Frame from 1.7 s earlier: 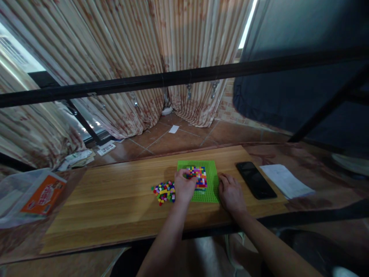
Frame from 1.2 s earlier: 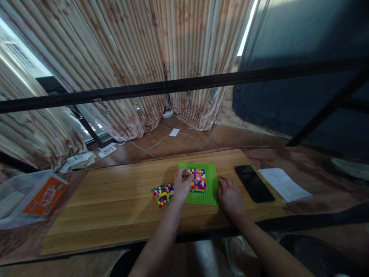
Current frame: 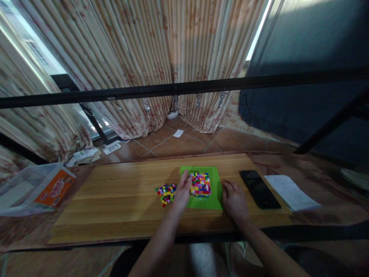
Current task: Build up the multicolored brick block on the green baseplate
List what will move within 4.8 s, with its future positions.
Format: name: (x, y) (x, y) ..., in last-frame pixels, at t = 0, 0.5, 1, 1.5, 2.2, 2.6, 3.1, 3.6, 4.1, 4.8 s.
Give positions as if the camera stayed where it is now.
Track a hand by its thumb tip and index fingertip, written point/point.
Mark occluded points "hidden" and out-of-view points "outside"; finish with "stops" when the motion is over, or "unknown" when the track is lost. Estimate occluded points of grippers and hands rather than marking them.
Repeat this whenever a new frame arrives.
long yellow brick: (167, 194) (167, 194) (169, 192) (171, 189) hidden hidden (194, 187) stops
left hand: (190, 178)/(188, 172) (160, 200)/(165, 195) (166, 195)/(170, 193) (172, 192)/(175, 188) (197, 188)/(200, 187) (193, 186)/(196, 186) (195, 185)/(190, 180) (193, 191)/(189, 184) (160, 209)/(162, 203) (162, 194)/(166, 193)

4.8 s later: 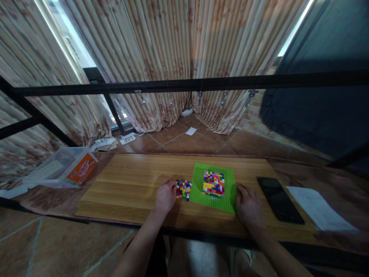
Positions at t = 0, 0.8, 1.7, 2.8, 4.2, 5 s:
small red brick: hidden (176, 189) (212, 179) hidden hidden hidden
left hand: (174, 188)/(178, 188) (174, 190)/(178, 191) (209, 183)/(215, 181) (217, 184)/(219, 186) (158, 181)/(157, 174) (159, 180)/(155, 174)
right hand: (239, 194)/(237, 188) (240, 194)/(237, 188) (239, 193)/(236, 187) (240, 193)/(236, 186) (244, 193)/(240, 189) (184, 206)/(189, 198)

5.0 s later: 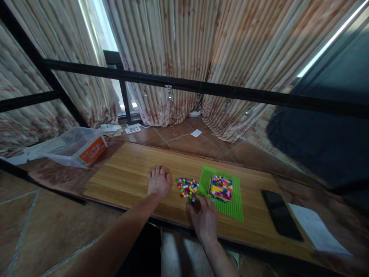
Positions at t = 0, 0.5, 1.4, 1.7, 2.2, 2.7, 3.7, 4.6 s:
small purple brick: (193, 200) (193, 201) (229, 190) (228, 189) (231, 188) (230, 186) hidden hidden
right hand: (191, 204)/(196, 197) (194, 203)/(194, 202) (232, 192)/(227, 189) (230, 191)/(226, 188) (236, 190)/(237, 187) (230, 187)/(235, 183) (238, 204)/(236, 200) (194, 201)/(188, 198)

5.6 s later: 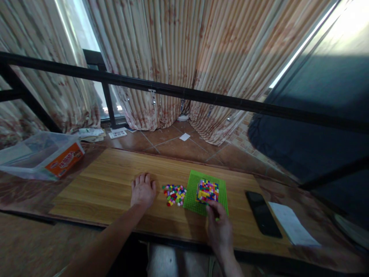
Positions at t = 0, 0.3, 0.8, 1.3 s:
small toy brick: (208, 204) (219, 197) (216, 197) (215, 195)
right hand: (209, 208)/(208, 204) (220, 198)/(220, 196) (216, 198)/(217, 194) (217, 196)/(217, 192)

